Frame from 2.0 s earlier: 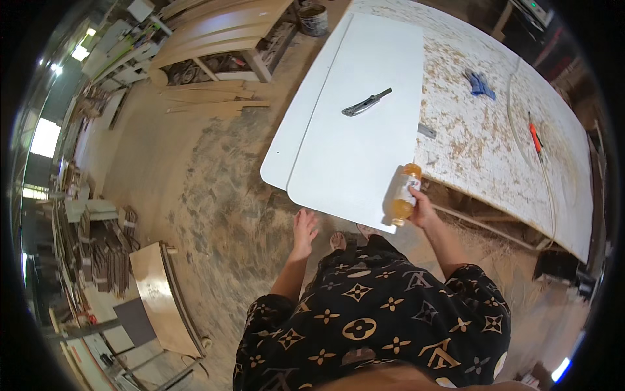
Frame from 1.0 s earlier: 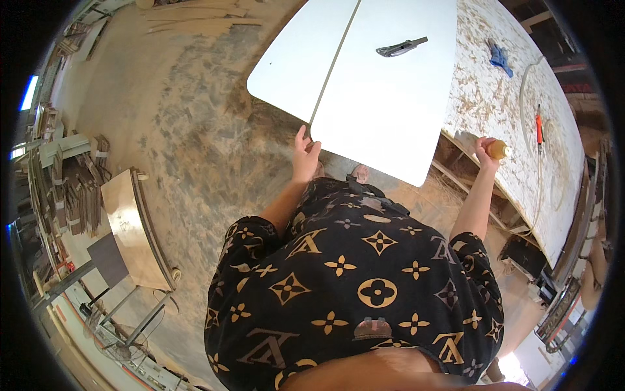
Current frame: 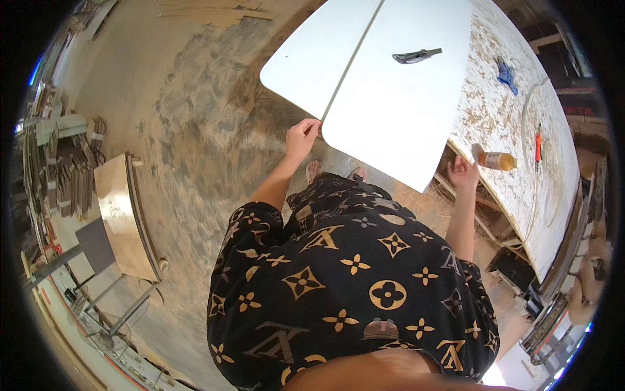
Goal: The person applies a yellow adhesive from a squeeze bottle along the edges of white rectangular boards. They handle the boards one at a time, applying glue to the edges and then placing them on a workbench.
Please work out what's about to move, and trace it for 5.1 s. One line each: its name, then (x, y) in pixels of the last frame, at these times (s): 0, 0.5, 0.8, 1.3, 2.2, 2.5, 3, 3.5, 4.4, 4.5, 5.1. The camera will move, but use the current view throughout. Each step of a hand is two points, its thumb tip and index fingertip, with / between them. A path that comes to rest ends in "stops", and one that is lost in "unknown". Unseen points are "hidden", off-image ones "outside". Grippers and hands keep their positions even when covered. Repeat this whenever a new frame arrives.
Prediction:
black utility knife: (416, 56) (416, 56) (416, 56) (416, 56) (416, 56) (416, 56) (452, 74) (486, 113) stops
long white board with a rounded corner: (400, 93) (400, 93) (403, 90) (404, 89) (411, 75) (409, 74) (412, 67) (412, 67) (385, 71) stops
left hand: (317, 125)/(318, 122) (325, 128)/(325, 125) (319, 125)/(319, 122) (330, 131)/(328, 128) (328, 156)/(325, 136) (380, 95)/(379, 77) (437, 84)/(438, 70) (396, 110)/(398, 93) (286, 116)/(287, 111) stops
right hand: (474, 162)/(464, 159) (438, 169)/(432, 174) (438, 171)/(433, 177) (438, 170)/(433, 176) (432, 172)/(424, 175) (425, 175)/(419, 175) (422, 196)/(416, 196) (429, 178)/(420, 184) (400, 175)/(405, 172) (417, 173)/(423, 171) (490, 168)/(484, 154)

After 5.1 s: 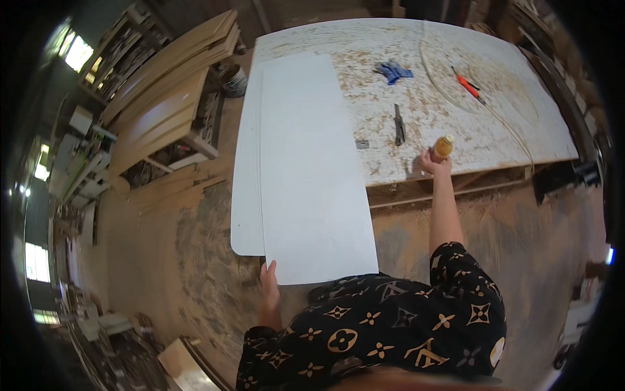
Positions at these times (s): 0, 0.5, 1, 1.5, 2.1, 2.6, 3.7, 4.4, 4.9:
bottle of yellow glue: (439, 151) (396, 183) (346, 212) (310, 214) (330, 162) (328, 162) (221, 92) (179, 95) (157, 79)
long white board with a rounded corner: (311, 168) (311, 168) (295, 189) (277, 180) (292, 157) (297, 144) (203, 124) (168, 130) (154, 127)
left hand: (273, 262)/(274, 258) (273, 256)/(279, 257) (249, 267)/(257, 266) (237, 258)/(246, 259) (232, 230)/(235, 227) (240, 170)/(245, 169) (186, 144)/(193, 144) (161, 136)/(165, 138) (148, 128)/(150, 131)
right hand: (448, 154)/(434, 150) (409, 178)/(393, 177) (363, 204)/(354, 201) (330, 206)/(326, 202) (349, 161)/(348, 157) (354, 164)/(356, 162) (232, 90)/(235, 95) (185, 94)/(186, 99) (167, 74)/(167, 82)

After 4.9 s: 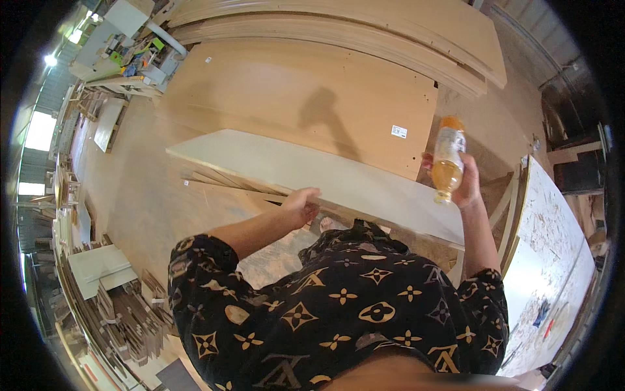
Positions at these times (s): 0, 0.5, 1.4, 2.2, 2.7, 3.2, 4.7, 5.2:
bottle of yellow glue: (448, 156) (454, 154) (458, 141) (477, 190) (467, 180) (460, 162) (274, 27) (273, 35)
long white board with a rounded corner: (322, 178) (312, 146) (324, 140) (319, 144) (328, 134) (328, 129) (349, 105) (350, 111)
left hand: (317, 188)/(317, 192) (338, 136)/(326, 141) (225, 94)/(203, 107) (203, 97)/(203, 99) (223, 70)/(209, 62) (341, 130)/(337, 111) (269, 75)/(257, 63) (282, 75)/(269, 63)
right hand: (462, 154)/(434, 148) (468, 156)/(444, 142) (471, 142)/(455, 126) (479, 196)/(481, 183) (472, 188)/(473, 172) (467, 171)/(461, 146) (262, 40)/(271, 28) (261, 52)/(279, 33)

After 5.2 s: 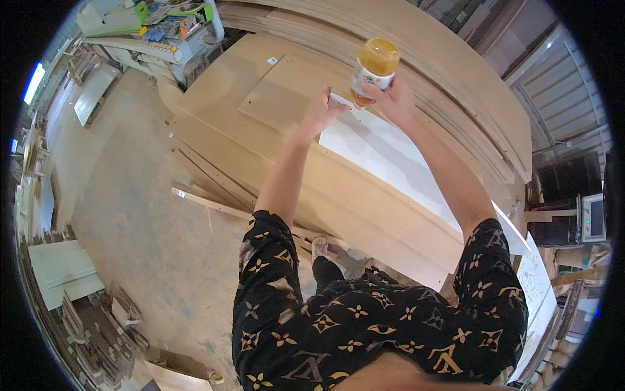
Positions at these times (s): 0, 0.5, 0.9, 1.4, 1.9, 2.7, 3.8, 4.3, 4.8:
bottle of yellow glue: (374, 71) (375, 72) (358, 62) (387, 83) (455, 131) (464, 141) (479, 168) (497, 186) (508, 197)
long white board with a rounded corner: (400, 161) (403, 160) (408, 163) (412, 172) (420, 173) (416, 172) (429, 182) stops
left hand: (348, 108)/(331, 89) (353, 111)/(339, 93) (352, 111)/(341, 93) (349, 113)/(340, 94) (350, 114)/(340, 98) (346, 115)/(339, 99) (358, 125)/(366, 103) (369, 128)/(378, 106) (367, 129)/(377, 108)
right hand: (361, 84)/(375, 72) (360, 85)/(373, 69) (351, 81)/(365, 69) (382, 101)/(392, 89) (438, 139)/(447, 127) (451, 152)/(459, 139) (463, 171)/(470, 163) (482, 184)/(494, 183) (495, 192)/(505, 194)

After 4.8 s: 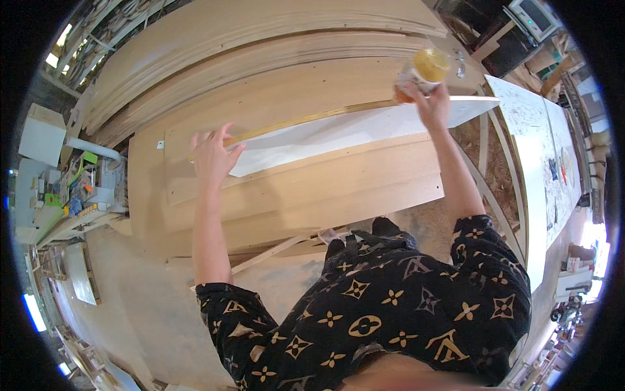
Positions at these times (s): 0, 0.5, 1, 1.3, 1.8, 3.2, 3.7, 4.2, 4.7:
bottle of yellow glue: (421, 75) (406, 76) (418, 83) (390, 82) (455, 83) (272, 99) (446, 79) (272, 94) (383, 83)
long white board with a rounded corner: (337, 130) (341, 130) (342, 130) (342, 130) (343, 129) (348, 123) (322, 134) (328, 130) (320, 134)
left hand: (241, 147)/(231, 124) (239, 150)/(231, 129) (239, 150)/(229, 128) (240, 150)/(232, 126) (263, 141)/(260, 117) (257, 143)/(252, 119) (257, 148)/(247, 121) stops
right hand: (402, 84)/(417, 75) (392, 84)/(407, 75) (401, 92)/(421, 80) (376, 96)/(396, 85) (438, 87)/(454, 85) (290, 123)/(305, 97) (431, 86)/(445, 78) (279, 120)/(293, 88) (365, 103)/(381, 79)

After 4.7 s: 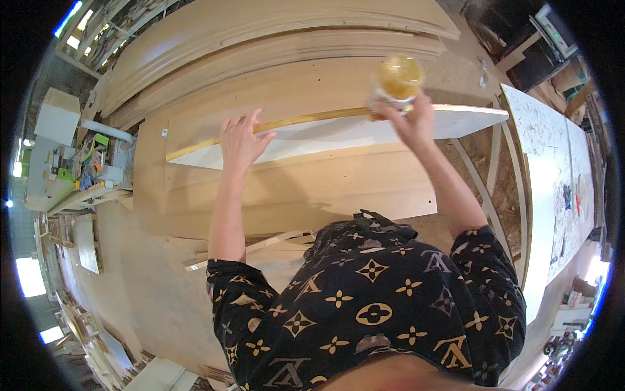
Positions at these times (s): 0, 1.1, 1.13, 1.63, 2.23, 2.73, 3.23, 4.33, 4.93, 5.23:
bottle of yellow glue: (395, 87) (445, 86) (434, 86) (400, 84) (396, 87) (492, 91) (499, 82) (446, 60) (348, 75) (483, 76)
long white board with a rounded corner: (332, 131) (348, 128) (346, 129) (347, 128) (346, 131) (355, 125) (352, 117) (349, 113) (332, 125) (336, 116)
left hand: (271, 135)/(263, 110) (294, 130)/(294, 104) (293, 130)/(293, 104) (289, 130)/(287, 104) (289, 132)/(286, 107) (299, 129)/(300, 100) (307, 119)/(305, 93) (285, 117)/(280, 91) (284, 122)/(277, 97) (289, 119)/(281, 95)
right hand: (376, 105)/(393, 83) (432, 96)/(449, 85) (419, 98)/(438, 84) (385, 101)/(410, 91) (382, 109)/(409, 92) (479, 92)/(494, 97) (488, 82)/(502, 88) (439, 78)/(455, 72) (352, 101)/(371, 83) (468, 81)/(483, 82)

